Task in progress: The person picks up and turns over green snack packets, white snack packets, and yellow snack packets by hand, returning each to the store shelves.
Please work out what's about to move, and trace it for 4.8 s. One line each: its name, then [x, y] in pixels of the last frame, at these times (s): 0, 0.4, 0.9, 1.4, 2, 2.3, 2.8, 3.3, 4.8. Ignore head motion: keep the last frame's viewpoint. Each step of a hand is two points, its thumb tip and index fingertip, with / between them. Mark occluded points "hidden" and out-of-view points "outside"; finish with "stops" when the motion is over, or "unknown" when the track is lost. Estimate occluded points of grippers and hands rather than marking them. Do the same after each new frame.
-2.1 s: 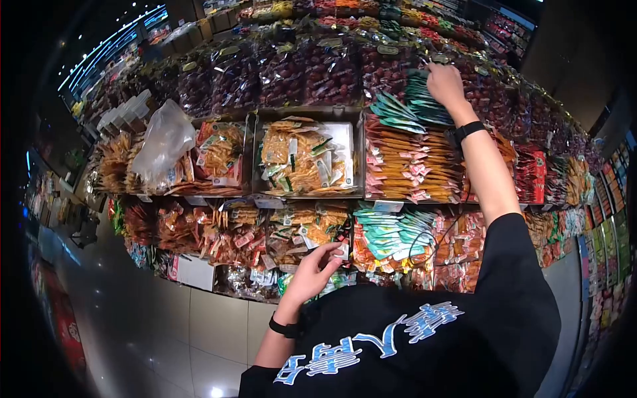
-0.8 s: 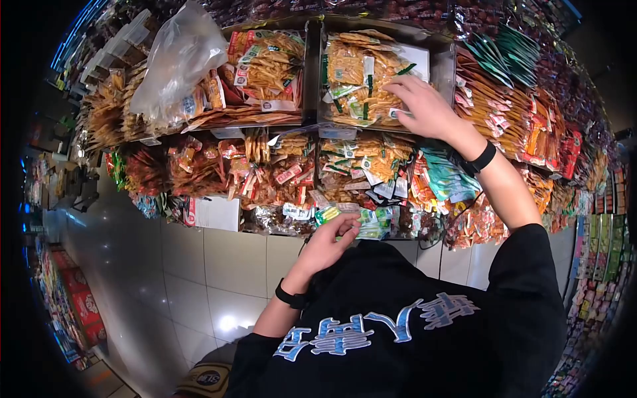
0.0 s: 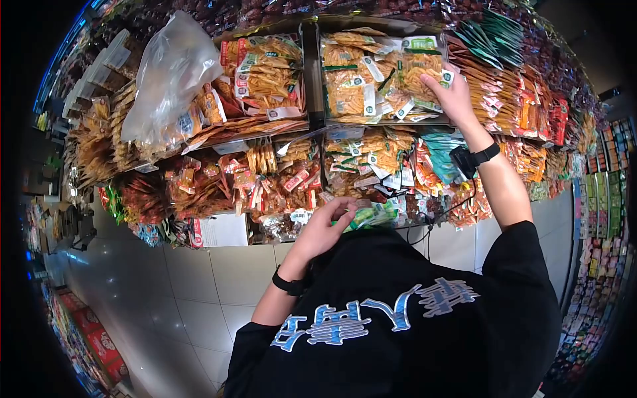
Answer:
bunch of yellow snack packets with green and white edges: [418, 76] [408, 122] [437, 202] [480, 218] [445, 290] [394, 328] [310, 367] [305, 370] [433, 283]
left hand: [353, 215]/[354, 202] [363, 194]/[368, 175] [413, 198]/[430, 178] [483, 236]/[476, 216] [435, 293]/[422, 271] [386, 329]/[372, 307] [301, 362]/[299, 345] [287, 355]/[302, 345] [426, 296]/[410, 273]
right hand: [424, 76]/[428, 67] [419, 115]/[404, 105] [448, 197]/[469, 161] [484, 218]/[482, 205] [487, 257]/[491, 247] [444, 292]/[450, 282] [357, 349]/[355, 338] [336, 367]/[319, 379] [463, 264]/[446, 257]

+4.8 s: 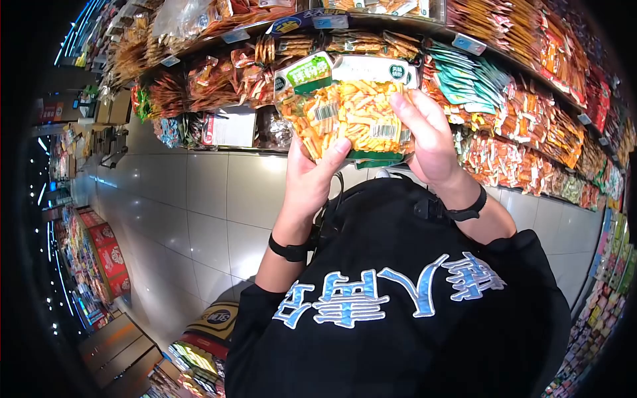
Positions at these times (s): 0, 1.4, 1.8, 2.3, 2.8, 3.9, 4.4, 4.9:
bunch of yellow snack packets with green and white edges: [348, 111] [391, 104] [404, 116] [383, 127] [380, 141] [379, 121] [394, 119] [403, 116]
left hand: [345, 140]/[333, 109] [375, 116]/[376, 97] [388, 129]/[391, 116] [360, 128]/[341, 107] [370, 140]/[355, 113] [340, 120]/[347, 101] [384, 137]/[370, 111] [377, 140]/[375, 120]
right hand: [396, 96]/[373, 86] [464, 92]/[446, 72] [459, 93]/[437, 79] [440, 112]/[428, 96] [418, 151]/[399, 119] [435, 128]/[416, 101] [439, 115]/[413, 96] [428, 108]/[420, 81]

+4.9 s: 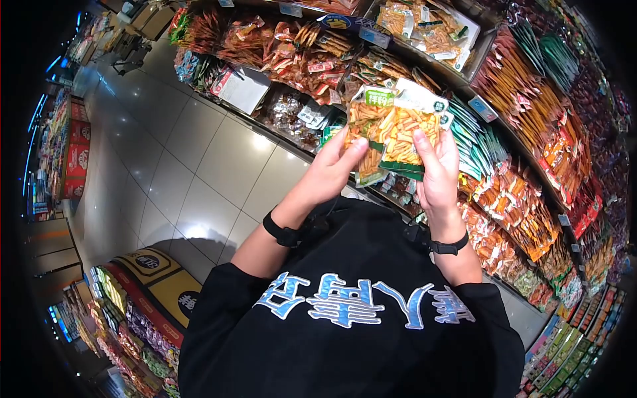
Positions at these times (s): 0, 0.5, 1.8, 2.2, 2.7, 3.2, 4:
bunch of yellow snack packets with green and white edges: [394, 131] [364, 160] [235, 168] [201, 173] [206, 171] [219, 163] [247, 77]
left hand: [362, 141]/[369, 126] [338, 129]/[356, 121] [180, 160]/[208, 142] [180, 200]/[169, 166] [193, 198]/[181, 170] [203, 170]/[207, 151] [239, 80]/[246, 72]
right hand: [418, 132]/[422, 110] [390, 199]/[393, 191] [237, 189]/[252, 157] [194, 194]/[204, 169] [196, 186]/[207, 164] [201, 174]/[218, 144] [238, 78]/[258, 59]

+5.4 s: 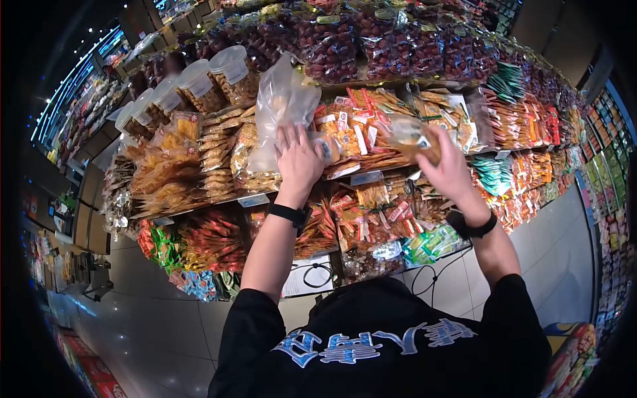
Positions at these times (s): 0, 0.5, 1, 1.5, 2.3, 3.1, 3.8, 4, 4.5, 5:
bunch of yellow snack packets with green and white edges: [413, 139] [349, 104] [349, 109] stops
bunch of yellow snack packets with green and white edges: [438, 104] [438, 104] [438, 104] [447, 104] [468, 96] [446, 192] [464, 194] [467, 198] [476, 200] [471, 199]
right hand: [424, 155]/[430, 130] [361, 119]/[354, 97] [410, 136]/[403, 117] [455, 111]/[458, 88] [475, 104]/[470, 91] [477, 202]/[471, 187] [493, 202]/[499, 203] [496, 198]/[502, 204] [512, 200]/[513, 200] [498, 195]/[491, 179]

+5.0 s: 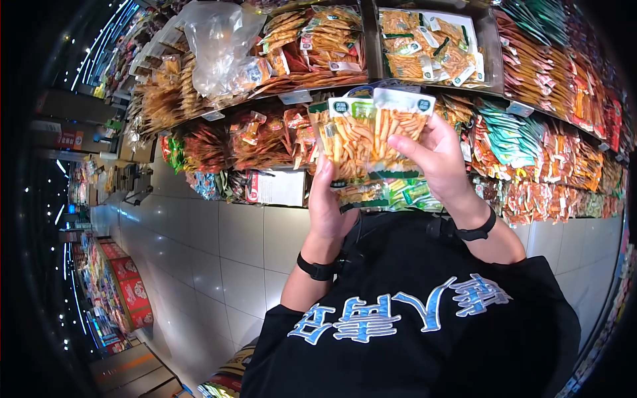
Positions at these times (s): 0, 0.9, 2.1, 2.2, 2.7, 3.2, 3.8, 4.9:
bunch of yellow snack packets with green and white edges: [370, 137] [366, 136] [357, 159] [354, 167] [357, 166] [367, 148] [329, 162] [280, 30]
left hand: [331, 159]/[347, 131] [327, 157]/[318, 132] [335, 162]/[315, 143] [336, 161]/[318, 141] [337, 162]/[327, 142] [356, 168]/[346, 147] [325, 185]/[317, 163] [228, 189]/[235, 179]
right hand: [395, 140]/[394, 110] [396, 136]/[388, 114] [389, 155]/[381, 135] [380, 175]/[369, 155] [383, 177]/[374, 156] [371, 162]/[380, 124] [321, 176]/[322, 146] [281, 34]/[274, 8]

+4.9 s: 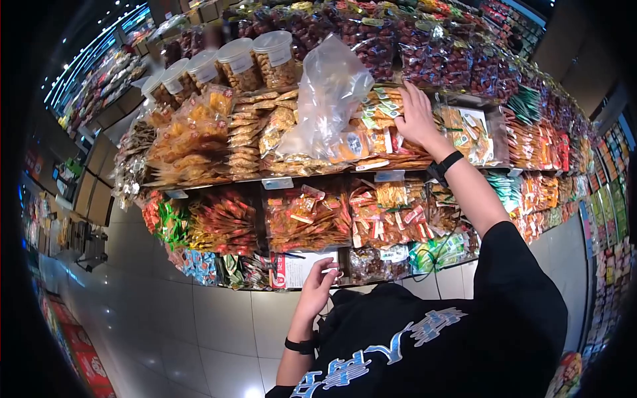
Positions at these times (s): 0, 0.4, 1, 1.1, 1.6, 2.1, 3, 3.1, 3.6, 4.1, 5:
bunch of yellow snack packets with green and white edges: [454, 127] [454, 127] [455, 125] [453, 124] [458, 129] [485, 115] [472, 210] [473, 211] [476, 213] [474, 212] [474, 207]
left hand: [334, 271]/[333, 260] [355, 264]/[357, 255] [409, 252]/[407, 245] [421, 250]/[418, 244] [444, 249]/[438, 242] [457, 240]/[450, 234] [477, 216]/[466, 204] [476, 217]/[466, 204] [472, 221]/[458, 209] [477, 218]/[464, 207] [477, 223]/[461, 211]
right hand: [402, 115]/[403, 88] [474, 127]/[472, 114] [450, 144]/[446, 109] [450, 143]/[447, 109] [461, 129]/[457, 113] [494, 113]/[488, 109] [483, 194]/[477, 197] [486, 191]/[479, 195] [500, 203]/[500, 195] [493, 217]/[491, 188] [505, 190]/[497, 184]

